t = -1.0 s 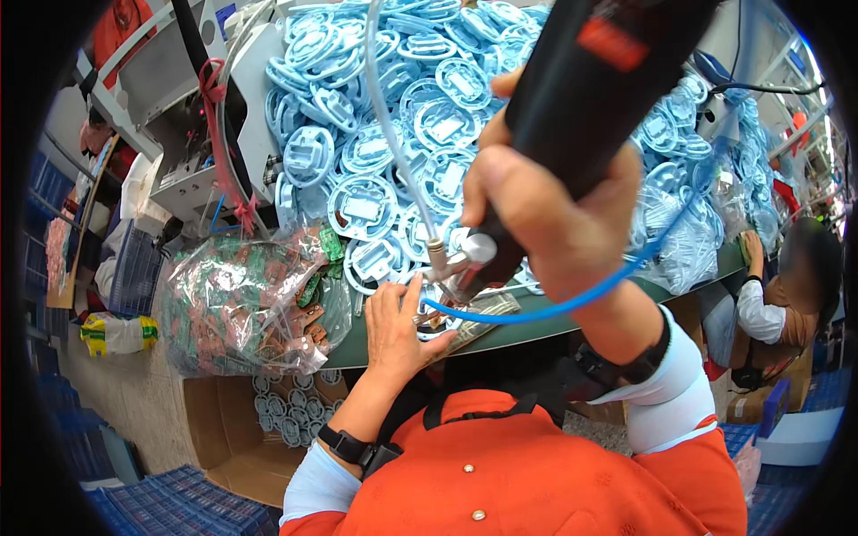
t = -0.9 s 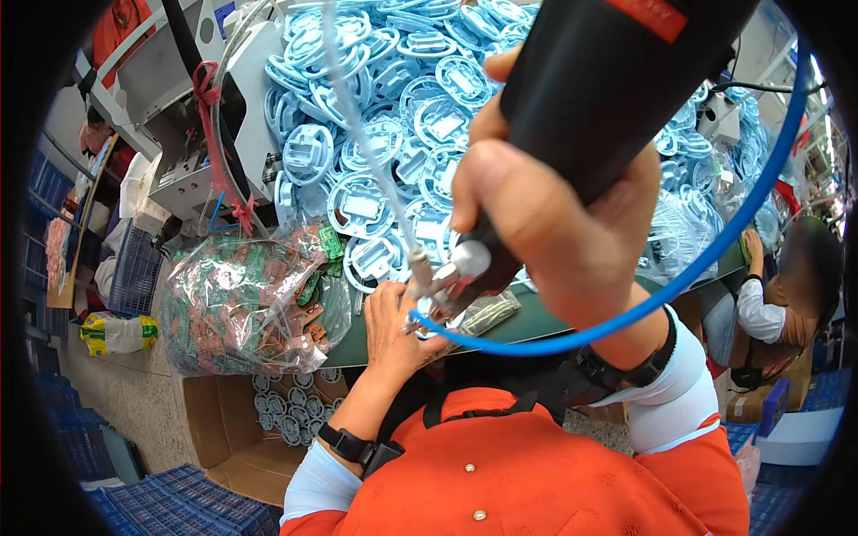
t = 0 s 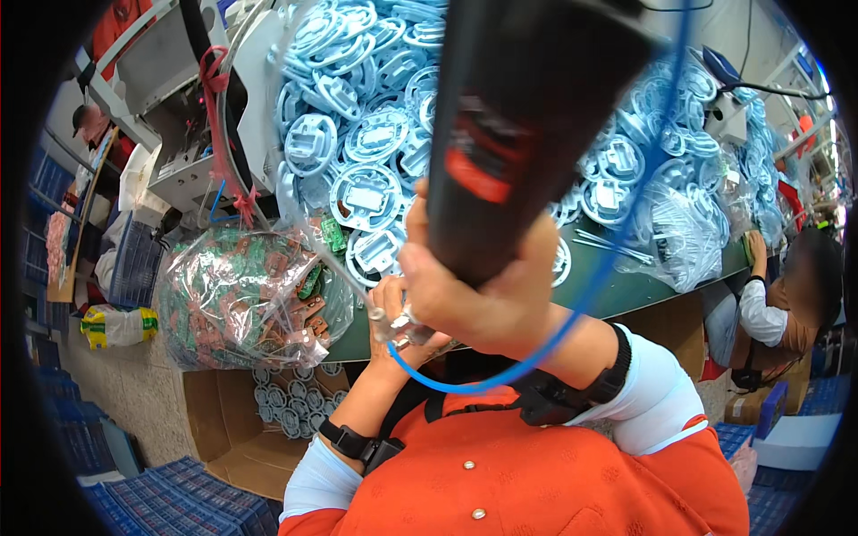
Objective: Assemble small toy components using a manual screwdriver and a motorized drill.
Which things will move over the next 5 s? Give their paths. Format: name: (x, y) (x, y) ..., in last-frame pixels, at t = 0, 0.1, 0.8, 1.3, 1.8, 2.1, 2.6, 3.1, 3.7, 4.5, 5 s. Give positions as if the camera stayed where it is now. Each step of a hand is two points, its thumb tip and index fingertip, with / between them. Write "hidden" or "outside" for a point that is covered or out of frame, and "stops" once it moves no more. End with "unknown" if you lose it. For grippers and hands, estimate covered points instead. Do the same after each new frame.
black electric screwdriver: (503, 154) (476, 148) (584, 114) (516, 120) (638, 98) (629, 73) stops
light blue plastic wheel with thin rod: hidden hidden (412, 303) (413, 306) (415, 308) (397, 316) (314, 409) hidden hidden hidden hidden
light blue plastic wheel: hidden hidden hidden hidden (475, 238) (475, 238) (472, 237) (489, 230) (485, 294) (433, 137) (433, 137)
light blue plastic wheel: (377, 255) (377, 255) (377, 255) (377, 255) (377, 255) (377, 255) (377, 255) (377, 255) (377, 255) (377, 255) (355, 258)
left hand: (451, 329)/(427, 287) (451, 336)/(423, 292) (450, 330)/(456, 306) (449, 331)/(454, 311) (426, 338)/(402, 281) (395, 345)/(384, 302) (308, 436)/(302, 394) (319, 291)/(310, 282) (395, 317)/(391, 318) (399, 330)/(400, 317) (394, 327)/(388, 312)
right hand: (399, 247)/(409, 188) (394, 239)/(419, 166) (505, 152)/(512, 97) (440, 183)/(462, 115) (589, 106)/(607, 78) (666, 154)/(689, 133) (475, 270)/(483, 258) (509, 245)/(505, 222) (510, 289)/(509, 277) (391, 266)/(363, 242) (365, 271)/(356, 241)

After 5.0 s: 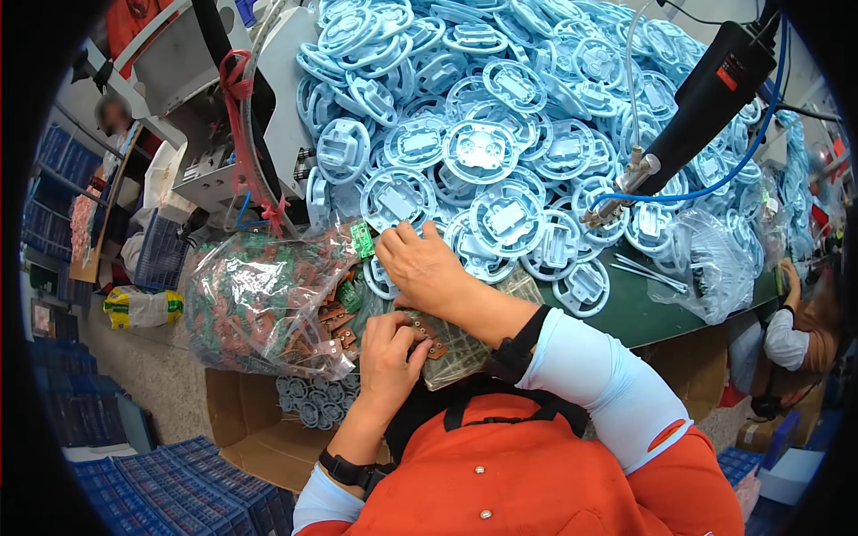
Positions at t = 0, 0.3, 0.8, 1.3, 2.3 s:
light blue plastic wheel: (389, 272) (395, 229) (490, 325) (481, 315) (457, 335)
left hand: (424, 343)/(419, 329) (427, 348)/(424, 336) (427, 355)/(427, 346) (410, 344)/(410, 337) (440, 347)/(438, 338)
right hand: (397, 283)/(390, 252) (405, 228)/(414, 218) (524, 313)/(521, 315) (519, 345)/(522, 341) (487, 368)/(477, 349)

